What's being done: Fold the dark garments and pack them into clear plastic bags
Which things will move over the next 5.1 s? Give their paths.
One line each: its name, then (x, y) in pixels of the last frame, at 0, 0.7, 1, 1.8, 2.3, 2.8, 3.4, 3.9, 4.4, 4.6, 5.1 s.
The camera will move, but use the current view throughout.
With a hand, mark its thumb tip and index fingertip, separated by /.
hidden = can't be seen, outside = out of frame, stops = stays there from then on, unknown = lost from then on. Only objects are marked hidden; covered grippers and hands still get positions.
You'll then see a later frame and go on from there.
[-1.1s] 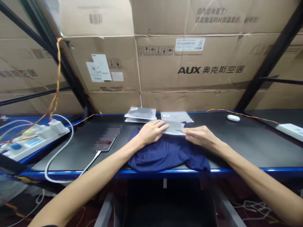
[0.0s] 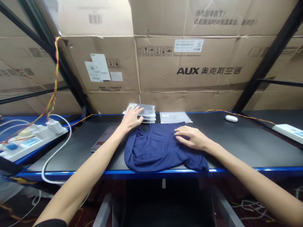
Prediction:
navy blue garment: (164, 148) (164, 148) (164, 148) (166, 148) (165, 150) (165, 148) (165, 146) (165, 138) (160, 138) (159, 137) (162, 137)
left hand: (142, 117)/(144, 109) (160, 144)/(163, 133) (158, 138)/(160, 130) (151, 126)/(153, 125) (149, 133)/(154, 133) (151, 140)/(152, 138) (139, 155)/(141, 156) (139, 134)/(138, 136) (138, 135)/(129, 136) (136, 134)/(134, 133) (145, 124)/(147, 119)
right hand: (178, 138)/(175, 136) (175, 145)/(169, 133) (175, 143)/(170, 132) (181, 127)/(177, 121) (188, 134)/(182, 133) (188, 139)/(182, 135) (199, 158)/(194, 157) (191, 138)/(193, 136) (166, 144)/(161, 135) (157, 150)/(153, 140) (178, 144)/(174, 135)

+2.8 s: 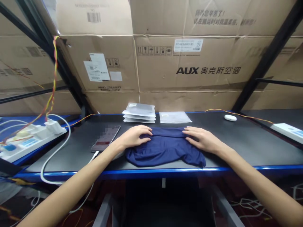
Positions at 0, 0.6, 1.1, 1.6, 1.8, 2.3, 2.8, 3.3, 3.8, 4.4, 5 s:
navy blue garment: (165, 148) (165, 145) (164, 137) (160, 137) (159, 137) (162, 136) (171, 137) (165, 137) (170, 136) (166, 138) (171, 138)
left hand: (151, 140)/(152, 138) (139, 155)/(141, 155) (139, 134)/(138, 136) (138, 135)/(128, 136) (136, 134)/(134, 133) (145, 124)/(146, 118) (168, 146)/(165, 142) (149, 135)/(141, 139) (167, 134)/(167, 126) (155, 139)/(155, 130) (161, 132)/(165, 124)
right hand: (188, 139)/(182, 135) (199, 157)/(194, 156) (190, 137)/(193, 136) (166, 144)/(161, 135) (157, 150)/(153, 140) (178, 143)/(173, 135) (184, 142)/(178, 133) (177, 142)/(172, 134) (186, 142)/(181, 133) (175, 138)/(169, 127) (174, 148)/(167, 134)

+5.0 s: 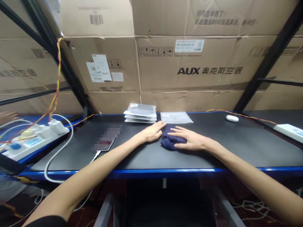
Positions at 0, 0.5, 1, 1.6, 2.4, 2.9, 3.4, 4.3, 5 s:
navy blue garment: (172, 138) (180, 138) (179, 138) (170, 140) (171, 129) hidden hidden (172, 126) hidden
frosted plastic bag with white label: (176, 117) (172, 122) (172, 122) (175, 124) (174, 122) (173, 121) (172, 122) (172, 123) (171, 126)
left hand: (162, 132)/(166, 124) (162, 132)/(164, 128) (159, 129)/(162, 127) (161, 131)/(167, 127) (161, 132)/(165, 133) (160, 132)/(164, 133) (158, 132)/(164, 134) (155, 128)/(161, 127) (170, 137)/(175, 132)
right hand: (175, 148)/(168, 134) (185, 149)/(176, 135) (183, 143)/(175, 135) (175, 146)/(166, 137) (171, 133)/(168, 126) unknown

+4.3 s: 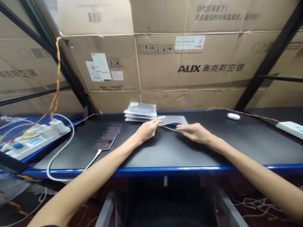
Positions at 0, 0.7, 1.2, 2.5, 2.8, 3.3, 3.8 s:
frosted plastic bag with white label: (173, 122) (171, 124) (171, 123) (177, 124) (149, 103) (142, 105) (140, 105)
left hand: (155, 127)/(161, 125) (170, 135)/(175, 131) (174, 136)/(173, 136) (163, 124)/(170, 118) (140, 108)/(146, 102) (139, 112)/(143, 105) (158, 130)/(160, 126)
right hand: (182, 131)/(176, 129) (185, 133)/(180, 131) (182, 136)/(176, 135) (196, 131)/(191, 128) (183, 137)/(180, 135) (169, 128)/(166, 126) (168, 135)/(165, 126)

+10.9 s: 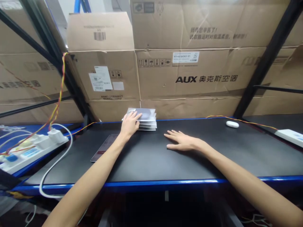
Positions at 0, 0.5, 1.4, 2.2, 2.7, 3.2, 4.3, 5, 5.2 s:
frosted plastic bag with white label: (143, 114) (166, 132) (171, 134) (176, 133) (168, 133) (167, 133) (170, 133) (172, 127) (171, 125)
left hand: (138, 121)/(142, 114) (160, 136)/(165, 133) (154, 141)/(156, 142) (156, 140)/(157, 142) (148, 138)/(149, 139) (165, 146)/(170, 143) (161, 149)/(169, 152) (161, 152)/(170, 154) (164, 149)/(171, 145)

